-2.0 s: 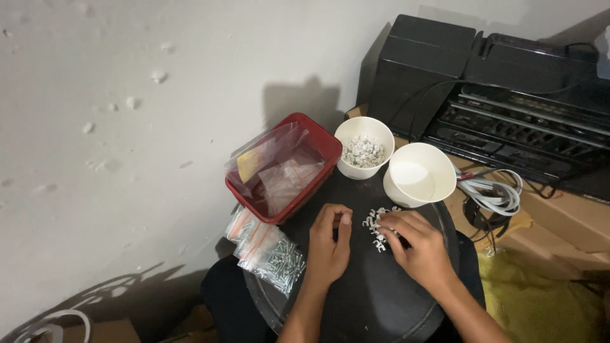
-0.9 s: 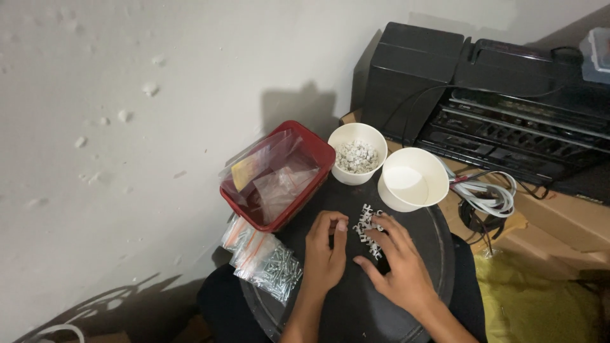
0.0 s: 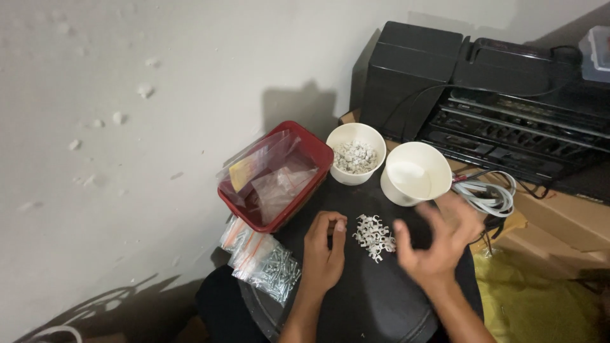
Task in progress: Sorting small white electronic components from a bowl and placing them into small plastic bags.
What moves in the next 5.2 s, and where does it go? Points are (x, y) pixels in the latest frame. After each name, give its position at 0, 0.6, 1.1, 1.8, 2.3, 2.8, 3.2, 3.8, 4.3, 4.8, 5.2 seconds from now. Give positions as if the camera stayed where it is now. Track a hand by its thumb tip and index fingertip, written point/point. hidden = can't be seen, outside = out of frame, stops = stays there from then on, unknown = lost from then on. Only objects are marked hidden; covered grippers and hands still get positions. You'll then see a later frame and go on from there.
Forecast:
empty white paper cup: (417, 173) (413, 176) (413, 181) (414, 183) (411, 181) (420, 173) (412, 156) (408, 173) (407, 175) stops
red plastic container of bags: (275, 176) (275, 176) (276, 177) (267, 170) stops
left hand: (339, 223)/(346, 221) (340, 223)/(348, 221) (334, 221)/(319, 196) (328, 216)/(307, 192) (327, 216)/(309, 196) (332, 217)/(318, 198) (335, 217)/(323, 199) (336, 218)/(324, 200) (337, 219)/(324, 199) (335, 220)/(323, 199) (318, 217)/(314, 203)
right hand: (400, 222)/(421, 206) (400, 203)/(418, 199) (401, 211)/(416, 201) (400, 212)/(425, 196) (392, 218)/(427, 184) (403, 198)/(423, 191) (398, 183)/(420, 181) (393, 203)/(420, 187) (394, 208)/(432, 179) (407, 231)/(421, 215) (395, 250)/(395, 238)

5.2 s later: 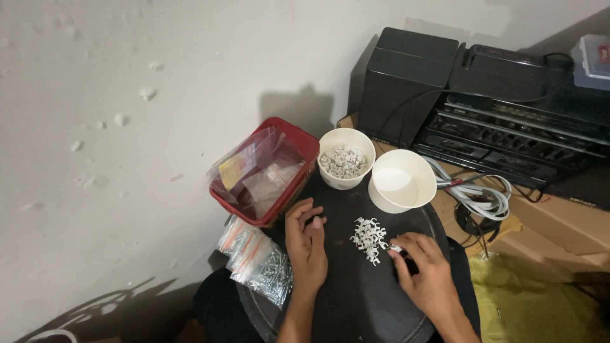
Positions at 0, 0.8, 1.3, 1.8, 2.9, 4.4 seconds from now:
pile of small white clips: (369, 238) (369, 238) (369, 238) (362, 230) (385, 248) (409, 243)
left hand: (316, 220)/(313, 206) (307, 225)/(305, 213) (301, 226)/(303, 214) (298, 226)/(301, 214) (304, 223)/(307, 210) (303, 224)/(307, 211)
right hand: (392, 253)/(392, 241) (412, 248)/(412, 239) (366, 255)/(362, 246) (374, 241)/(364, 238) (371, 249)/(371, 242) (343, 238)/(337, 230)

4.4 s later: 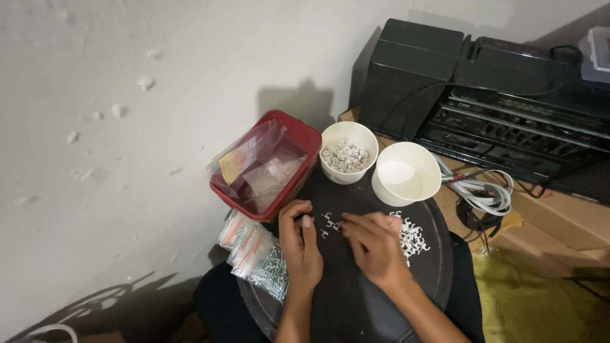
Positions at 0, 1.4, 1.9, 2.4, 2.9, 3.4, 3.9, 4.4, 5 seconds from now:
pile of small white clips: (410, 237) (410, 237) (403, 232) (406, 224) stops
small batch of white clips: (330, 225) (343, 220) stops
right hand: (345, 232)/(339, 225) (358, 227)/(352, 228) (393, 227)/(392, 218) (394, 233)/(381, 219) (378, 235)/(368, 220) (412, 233)/(399, 223) (403, 232)/(388, 215) (402, 234)/(388, 216) (375, 242)/(370, 215)

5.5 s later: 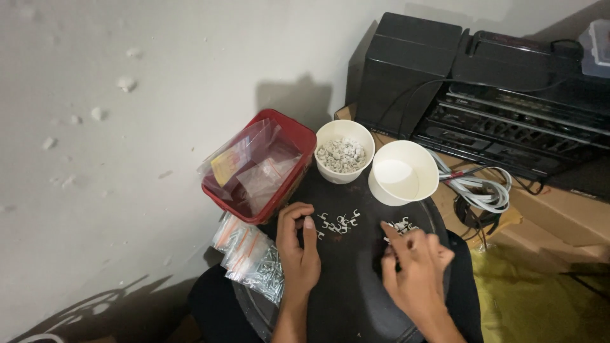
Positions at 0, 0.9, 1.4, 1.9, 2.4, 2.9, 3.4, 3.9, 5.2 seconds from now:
right hand: (392, 252)/(382, 224) (388, 250)/(379, 228) (402, 250)/(387, 232) (407, 255)/(387, 239) (386, 256)/(377, 231) (391, 255)/(380, 228) (408, 261)/(390, 248) (399, 258)/(386, 234) (394, 260)/(383, 245)

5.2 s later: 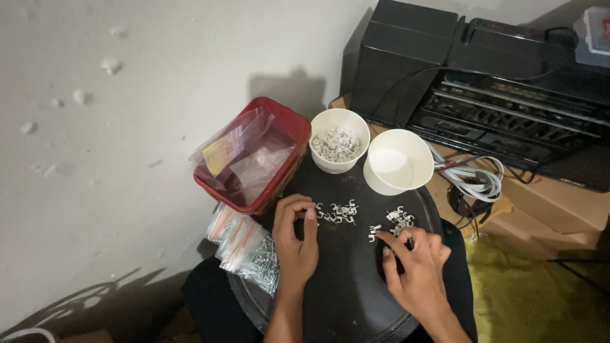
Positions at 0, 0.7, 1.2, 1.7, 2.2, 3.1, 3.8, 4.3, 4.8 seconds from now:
small batch of white clips: (337, 212) (337, 212) (337, 212) (337, 212) (337, 212) (337, 212) (337, 212) (331, 213) (324, 210)
left hand: (309, 210)/(315, 207) (309, 210)/(316, 208) (309, 210)/(315, 208) (309, 211)/(316, 209) (310, 211)/(316, 208) (311, 210)/(317, 208) (312, 209)/(317, 208) (294, 210)/(311, 203) (286, 211)/(302, 198)
right hand: (388, 249)/(377, 234) (397, 247)/(384, 232) (390, 242)/(387, 239) (387, 240)/(388, 239) (388, 239)/(390, 241) (402, 258)/(399, 252) (370, 249)/(369, 236) (326, 243)/(335, 206) (314, 231)/(311, 211)

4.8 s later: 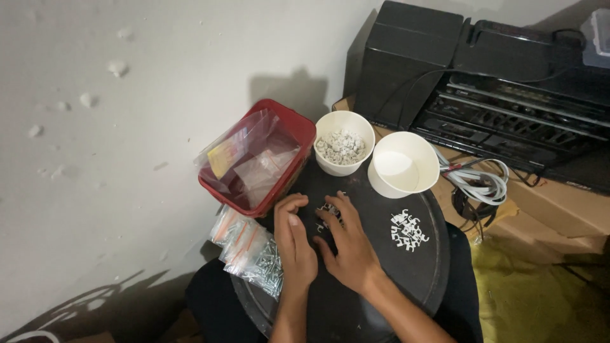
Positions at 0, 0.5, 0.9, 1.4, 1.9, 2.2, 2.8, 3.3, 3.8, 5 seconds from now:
small clear plastic bag: hidden hidden hidden hidden hidden hidden (298, 174) (341, 228) (341, 228) (351, 239)
left hand: (291, 215)/(307, 201) (291, 214)/(307, 200) (296, 213)/(309, 201) (311, 229)/(322, 209) (238, 167)/(254, 150) (252, 165)/(257, 159) (273, 181)/(294, 156) (347, 235)/(339, 216) (338, 232)/(339, 213) (333, 236)/(349, 222)
right hand: (318, 235)/(316, 214) (311, 224)/(315, 201) (316, 215)/(313, 213) (325, 214)/(325, 203) (278, 140)/(267, 146) (271, 141)/(265, 145) (315, 170)/(311, 150) (360, 221)/(355, 218) (345, 238)/(343, 224) (356, 230)/(353, 227)

